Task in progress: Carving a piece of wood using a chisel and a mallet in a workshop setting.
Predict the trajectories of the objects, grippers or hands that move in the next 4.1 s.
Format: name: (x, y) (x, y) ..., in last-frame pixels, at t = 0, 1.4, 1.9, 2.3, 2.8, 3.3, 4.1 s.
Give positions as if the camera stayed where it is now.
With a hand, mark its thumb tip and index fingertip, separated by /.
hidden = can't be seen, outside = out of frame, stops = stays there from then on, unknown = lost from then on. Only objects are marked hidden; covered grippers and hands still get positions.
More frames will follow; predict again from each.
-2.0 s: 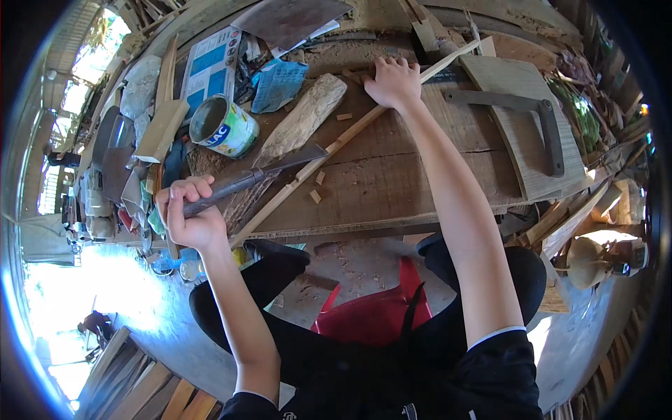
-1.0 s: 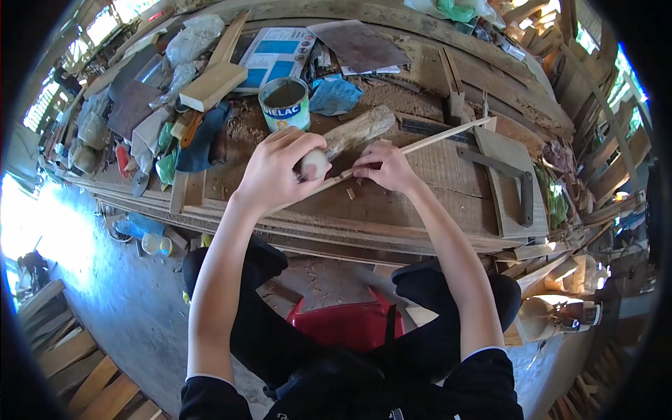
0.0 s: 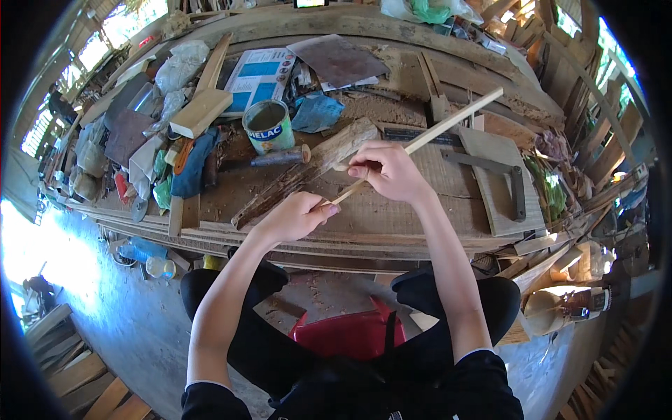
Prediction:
notched wooden strip: (373, 174) (375, 130) (383, 135) (371, 133) (378, 139) (375, 145) (376, 135)
left hand: (337, 211)/(320, 223) (347, 199)/(345, 210) (376, 235)/(387, 240) (347, 182)/(367, 185) (349, 188)/(346, 184) (348, 200)/(353, 197) (358, 197)/(363, 191)
right hand: (355, 173)/(355, 168) (365, 145)/(363, 138) (385, 137)/(377, 132) (363, 161)/(356, 156) (371, 152)/(370, 148) (367, 159)/(357, 161) (367, 159)/(356, 151)

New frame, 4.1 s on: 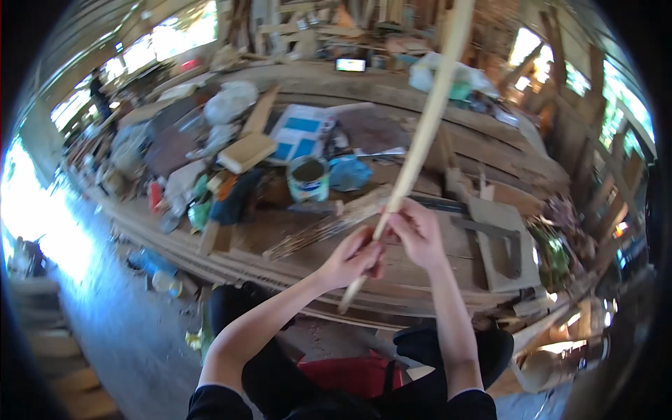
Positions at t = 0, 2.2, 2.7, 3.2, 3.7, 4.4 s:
notched wooden strip: (397, 199) (467, 295) (472, 304) (426, 302) (381, 260) (367, 254)
plain wooden strip offcut: hidden hidden hidden (448, 351) (490, 221) (461, 217)
left hand: (380, 247)/(385, 242) (394, 303)/(376, 303) (416, 293)/(397, 294) (404, 300)/(395, 325) (361, 283)/(360, 289) (360, 290)/(372, 286)
right hand: (392, 217)/(383, 210) (512, 291)/(531, 295) (514, 312)/(525, 326) (463, 355)/(453, 365) (505, 252)/(506, 253) (374, 267)/(372, 269)

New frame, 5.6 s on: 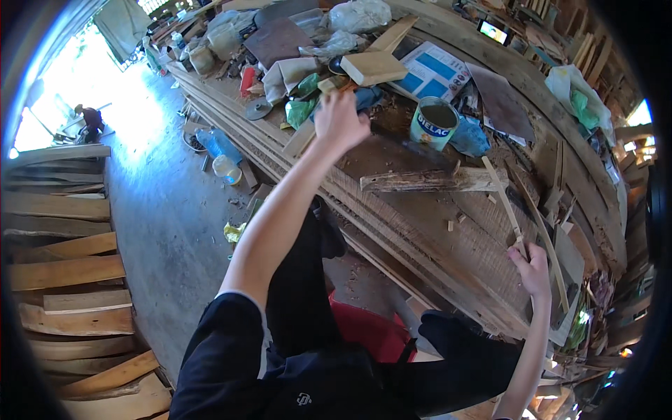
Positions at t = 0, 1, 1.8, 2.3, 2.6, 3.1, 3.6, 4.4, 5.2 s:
notched wooden strip: (512, 220) (545, 285) (528, 266) (508, 274) (492, 269) (487, 252) (496, 273) (491, 269) (510, 269)
wide orange-handled paintbrush: (338, 92) (493, 242) (507, 224) (499, 238) (501, 217) (498, 261) (493, 250) (479, 225) (477, 227)
left hand: (360, 117)/(349, 106) (497, 204)/(500, 199) (498, 223)/(506, 219) (495, 249)/(492, 246) (501, 236)/(510, 231) (507, 260)/(503, 256) (492, 254)/(493, 249) (488, 222)/(484, 217) (457, 185)/(445, 189)
right hand: (512, 248)/(513, 256) (530, 307)/(531, 295) (515, 289)/(521, 281) (499, 289)/(495, 291) (484, 291)/(479, 286) (478, 292)/(478, 287) (480, 293)/(494, 275) (482, 298)/(483, 280) (506, 287)/(507, 281)

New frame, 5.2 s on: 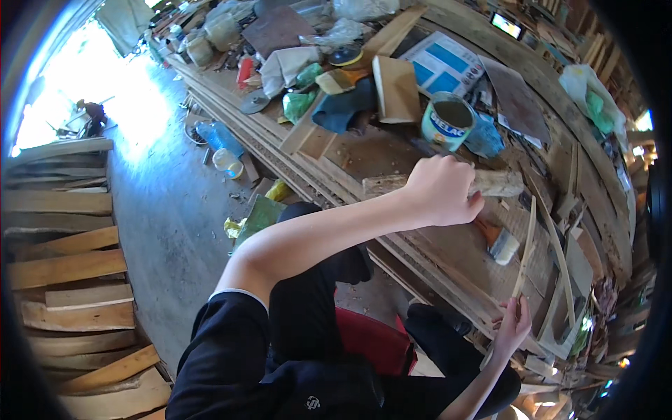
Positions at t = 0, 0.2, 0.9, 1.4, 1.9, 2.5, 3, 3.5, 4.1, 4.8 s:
wooden-handled chisel: (449, 157) (449, 157) (449, 157) (449, 157) (463, 113) (564, 247) (569, 258) (576, 265) (582, 263) (584, 262)
notched wooden strip: (520, 281) (517, 278) (524, 267) (523, 266) (530, 275) (526, 282) (525, 280) (533, 284) stops
rough wooden log mallet: (441, 185) (441, 185) (441, 185) (441, 185) (441, 185) (441, 185) (441, 185) (441, 185) (444, 168) (592, 205)
left hand: (470, 192)/(456, 195) (439, 141)/(429, 143) (362, 85)/(342, 73) (363, 85)/(356, 74) (440, 135)/(434, 128) (558, 268)/(555, 266) (561, 276)/(557, 275) (560, 280)/(560, 274) (472, 194)/(463, 165) (609, 256)/(613, 202)
right hand: (514, 300)/(515, 292) (513, 301)/(513, 298) (529, 298)/(533, 288) (527, 297)/(533, 285) (532, 288)/(540, 279) (521, 288)/(524, 284) (522, 288)/(524, 284) (581, 288)/(588, 272) (580, 244)/(580, 244) (582, 240)/(587, 234)

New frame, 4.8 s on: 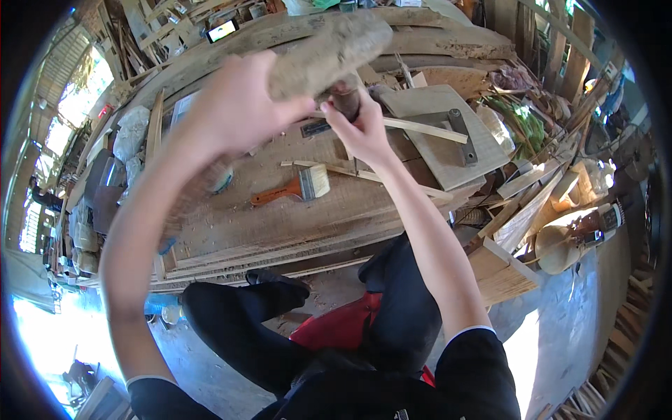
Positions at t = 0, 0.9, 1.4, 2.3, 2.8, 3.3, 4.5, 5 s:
wooden-handled chisel: (348, 113) (318, 117) (354, 108) (356, 106) (347, 119) (303, 197) (310, 199) (269, 253)
notched wooden strip: (365, 175) (365, 175) (365, 175) (345, 190) (338, 180) (344, 177) (333, 186) (344, 185)
rough wooden log mallet: (257, 100) (253, 165) (240, 174) stops
left hand: (307, 95)/(273, 66) (265, 172)/(246, 166) (316, 163)/(319, 149) (323, 190)/(324, 182) (303, 214)/(298, 218) (313, 222)/(306, 221) (273, 230)/(249, 195) (260, 289)/(251, 260)
right hand: (325, 107)/(328, 96) (305, 136)/(324, 139) (334, 122)/(343, 124) (336, 117)/(343, 124) (325, 138)/(336, 139) (305, 204)/(307, 191) (313, 208)/(314, 194) (346, 132)/(356, 141)

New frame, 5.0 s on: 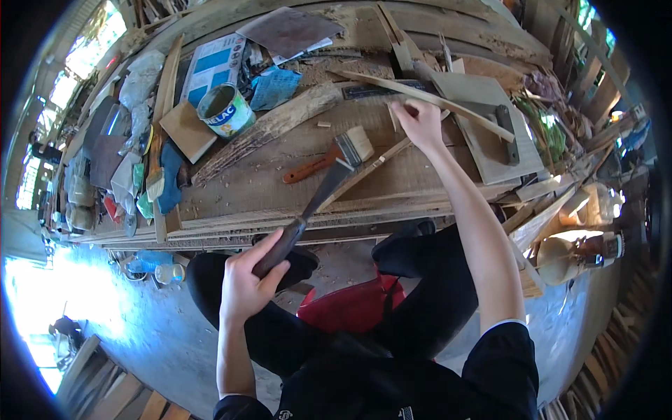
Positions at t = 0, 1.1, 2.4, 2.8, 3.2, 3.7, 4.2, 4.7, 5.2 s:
wooden-handled chisel: (299, 224) (312, 247) (337, 211) (337, 216) (332, 200) (354, 120) (337, 112) (369, 100) (380, 104)
left hand: (284, 265)/(279, 231) (290, 291)/(290, 255) (314, 258)/(314, 223) (320, 257)/(318, 223) (307, 237)/(311, 198) (371, 127)/(360, 100) (344, 79)/(343, 97) (390, 86)/(380, 98) (398, 96)/(391, 103)
right hand: (396, 103)/(404, 114) (389, 126)/(399, 132) (392, 127)/(397, 132) (389, 125)/(394, 131) (389, 126)/(396, 131) stops

